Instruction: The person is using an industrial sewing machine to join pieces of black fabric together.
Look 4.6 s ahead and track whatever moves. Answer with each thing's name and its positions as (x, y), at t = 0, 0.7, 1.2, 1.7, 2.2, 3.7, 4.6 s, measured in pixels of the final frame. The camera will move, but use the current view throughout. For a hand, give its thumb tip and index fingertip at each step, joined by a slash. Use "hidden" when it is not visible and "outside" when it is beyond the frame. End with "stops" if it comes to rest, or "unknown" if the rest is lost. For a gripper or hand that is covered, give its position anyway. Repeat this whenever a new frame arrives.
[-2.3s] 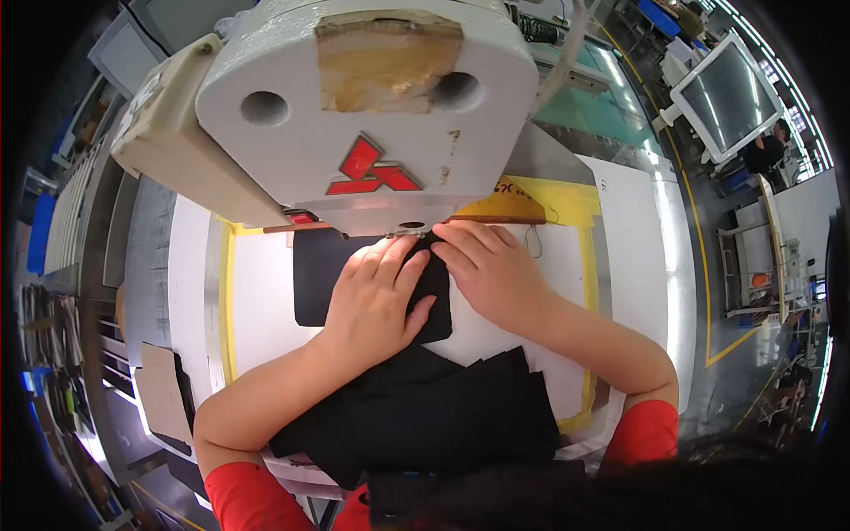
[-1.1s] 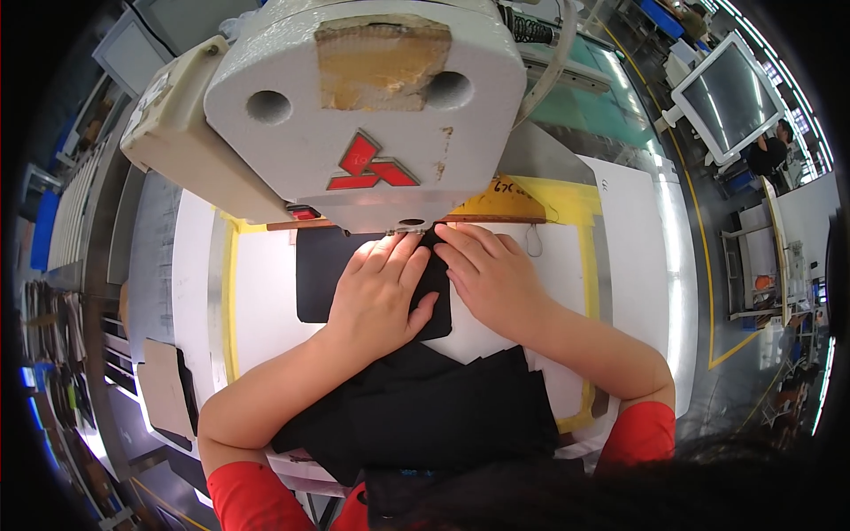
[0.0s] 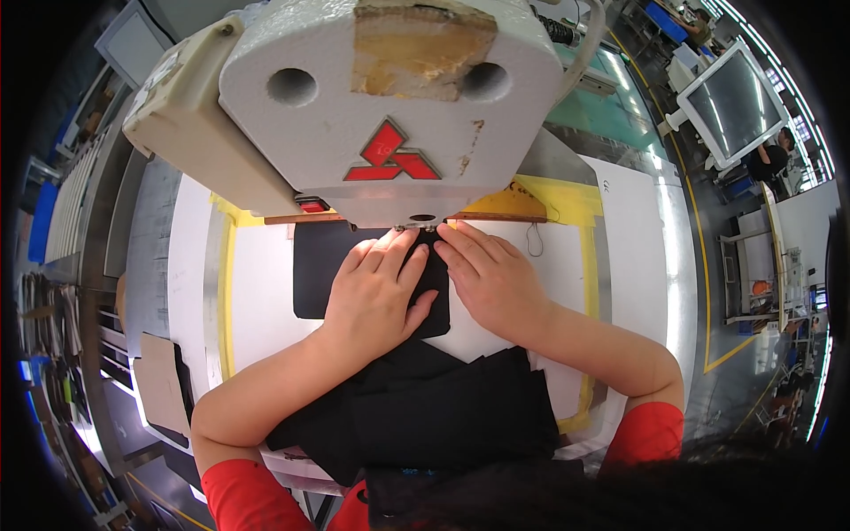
black stitched fabric panel: (327, 263) (323, 252) (377, 235) (462, 239) (499, 258) hidden hidden
brown cardboard cutout: (161, 382) (161, 382) (161, 382) (161, 382) (161, 382) (161, 382) (143, 347)
left hand: (423, 292)/(423, 245) (400, 274)/(411, 237) (358, 270)/(372, 260) (395, 286)/(404, 278) (377, 273)/(394, 264) (405, 327)/(413, 317) (123, 366)/(121, 370)
right hand: (457, 276)/(443, 242) (446, 279)/(437, 249) (417, 303)/(391, 274) (488, 315)/(467, 284) (574, 345)/(556, 306) (609, 296)/(609, 291) (474, 289)/(468, 285)

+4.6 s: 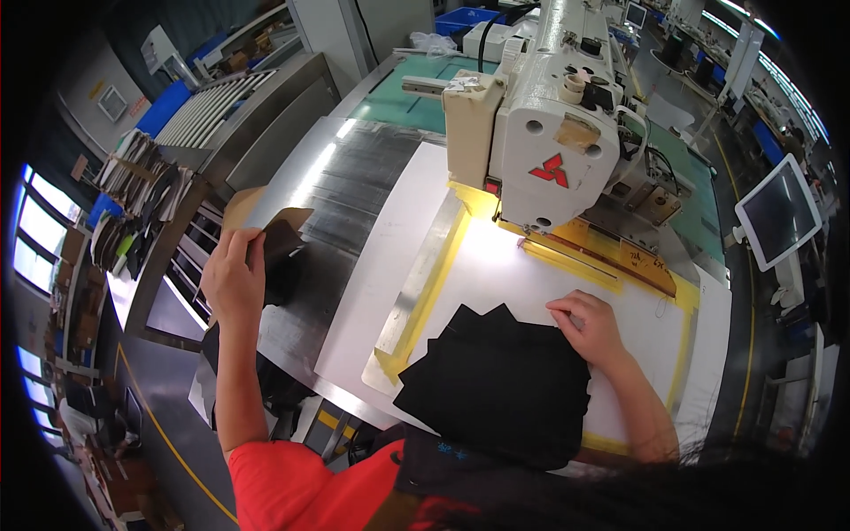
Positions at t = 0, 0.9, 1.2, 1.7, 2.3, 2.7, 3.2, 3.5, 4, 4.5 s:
brown cardboard cutout: (276, 232) (573, 300) outside outside hidden hidden hidden hidden hidden hidden
black rounded fabric piece: hidden hidden hidden hidden (309, 306) (409, 288) (437, 257) (548, 269) (573, 269) (575, 265)
left hand: (252, 232)/(248, 234) (429, 295)/(431, 269) (429, 289)/(447, 268) (356, 246)/(370, 233) (337, 287)/(341, 261) (425, 249)/(419, 249) (460, 210)/(454, 192) (478, 261)/(479, 254) (547, 310)/(564, 265) (553, 314)/(564, 261)
right hand: (555, 312)/(553, 308) (628, 369)/(627, 357) outside outside (527, 280)/(520, 274) (510, 286)/(491, 268) (492, 272)/(487, 261) (591, 289)/(590, 274) (574, 313)/(587, 280) (567, 313)/(593, 271)

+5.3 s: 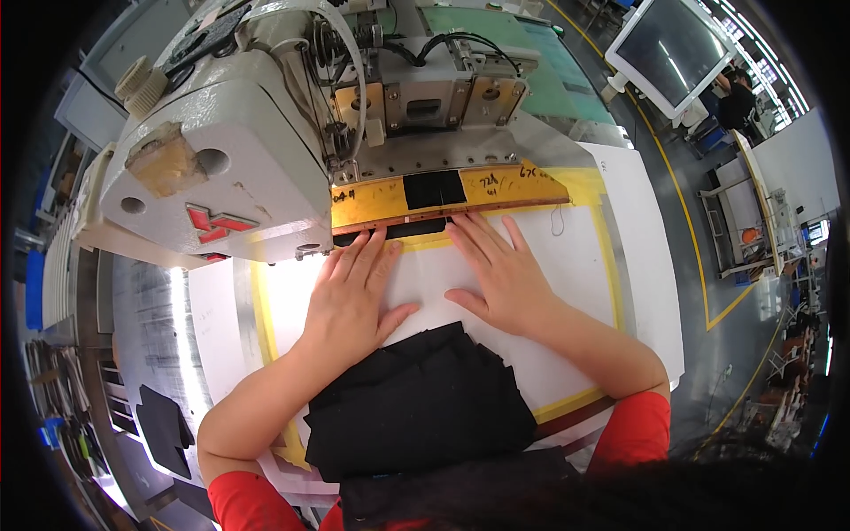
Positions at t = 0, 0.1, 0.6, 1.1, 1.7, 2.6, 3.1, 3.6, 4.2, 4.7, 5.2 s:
black notched fabric piece: hidden hidden hidden hidden hidden (410, 388) (410, 388) (427, 383) (411, 337) (422, 293) (427, 281)
left hand: (412, 305)/(393, 241) (412, 306)/(394, 244) (409, 305)/(392, 245) (408, 304)/(390, 247) (404, 306)/(386, 256) (408, 305)/(386, 252) (403, 306)/(383, 250) (410, 412)/(392, 378) (389, 300)/(395, 278) (395, 303)/(393, 273) (401, 302)/(382, 254)
right hand: (447, 294)/(455, 227) (449, 297)/(454, 234) (449, 292)/(454, 237) (450, 291)/(456, 239) (452, 291)/(459, 237) (455, 288)/(455, 238) (455, 285)/(457, 237) (455, 399)/(447, 368) (463, 288)/(459, 261) (421, 235)/(439, 234) (430, 225)/(454, 223)

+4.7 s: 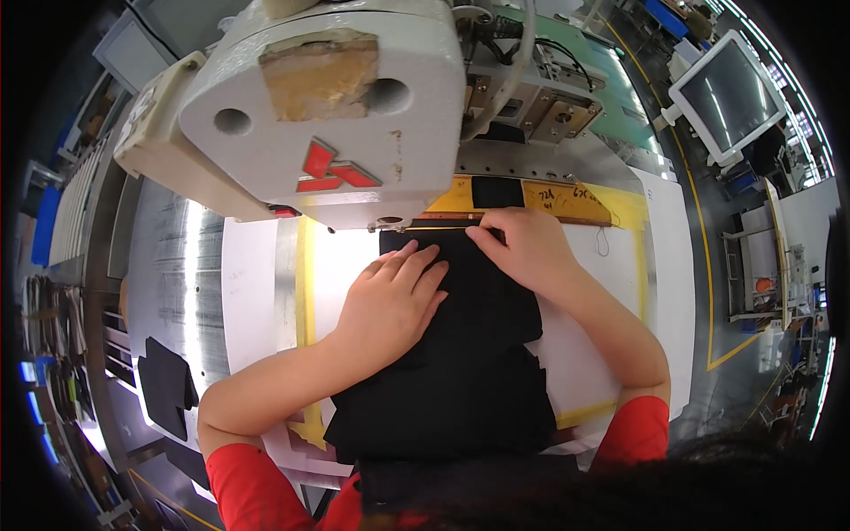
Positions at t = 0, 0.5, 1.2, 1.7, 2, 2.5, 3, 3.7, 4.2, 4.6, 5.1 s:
black notched fabric piece: (465, 289) (470, 278) (453, 282) (456, 281) (453, 284) (453, 286) (461, 278) (456, 278) stops
left hand: (437, 295)/(440, 266) (441, 294)/(430, 245) (434, 294)/(428, 239) (431, 293)/(433, 238) (430, 293)/(434, 237) (432, 293)/(439, 235) (437, 292)/(443, 238) (435, 301)/(431, 244) (432, 303)/(428, 243) stops
right hand: (471, 232)/(487, 234) (480, 224)/(502, 226) (458, 288)/(453, 243) (474, 285)/(477, 241) (463, 288)/(462, 243) (463, 280)/(453, 239) (477, 282)/(474, 241) (485, 281)/(480, 238) (486, 280)/(479, 239) (482, 279)/(476, 238) (477, 279)/(473, 238)

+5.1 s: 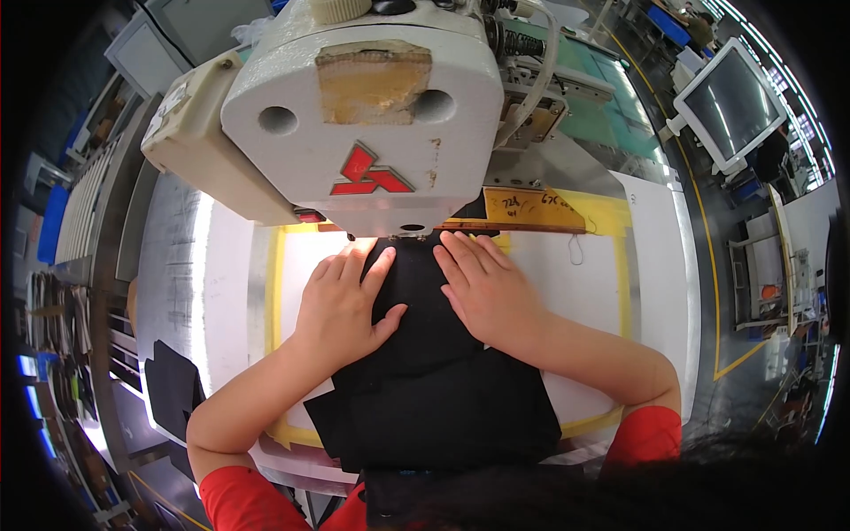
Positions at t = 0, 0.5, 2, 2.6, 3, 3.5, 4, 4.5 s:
black notched fabric piece: (418, 292) (426, 291) (421, 279) stops
left hand: (394, 306)/(390, 249) (398, 300)/(387, 248) (473, 289)/(475, 252) stops
right hand: (446, 290)/(440, 248) (468, 302)/(456, 263) (501, 265)/(495, 248) (498, 262)/(492, 246) (504, 272)/(494, 251) stops

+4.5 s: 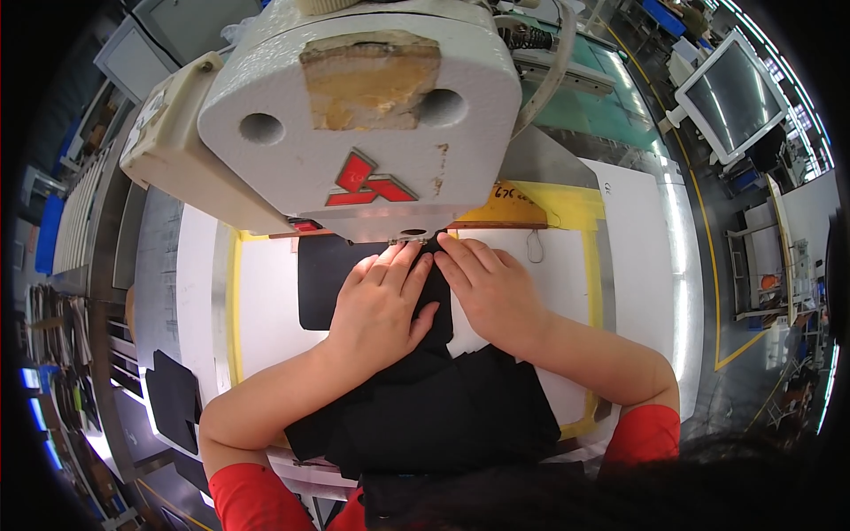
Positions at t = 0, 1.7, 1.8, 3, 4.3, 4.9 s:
black notched fabric piece: (365, 285) (388, 280) (386, 280) (741, 418) hidden hidden
black rounded fabric piece: (173, 396) (173, 396) (173, 396) hidden (133, 393) (139, 398)
left hand: (426, 305)/(428, 255) (351, 301)/(369, 287) (349, 304)/(366, 291) (274, 296)/(288, 284) (154, 396)/(138, 386) (124, 388)/(125, 392)
right hand: (462, 284)/(444, 250) (436, 326)/(411, 304) (433, 329)/(408, 307) (745, 424)/(751, 414) (364, 295)/(359, 293) (362, 303)/(360, 301)

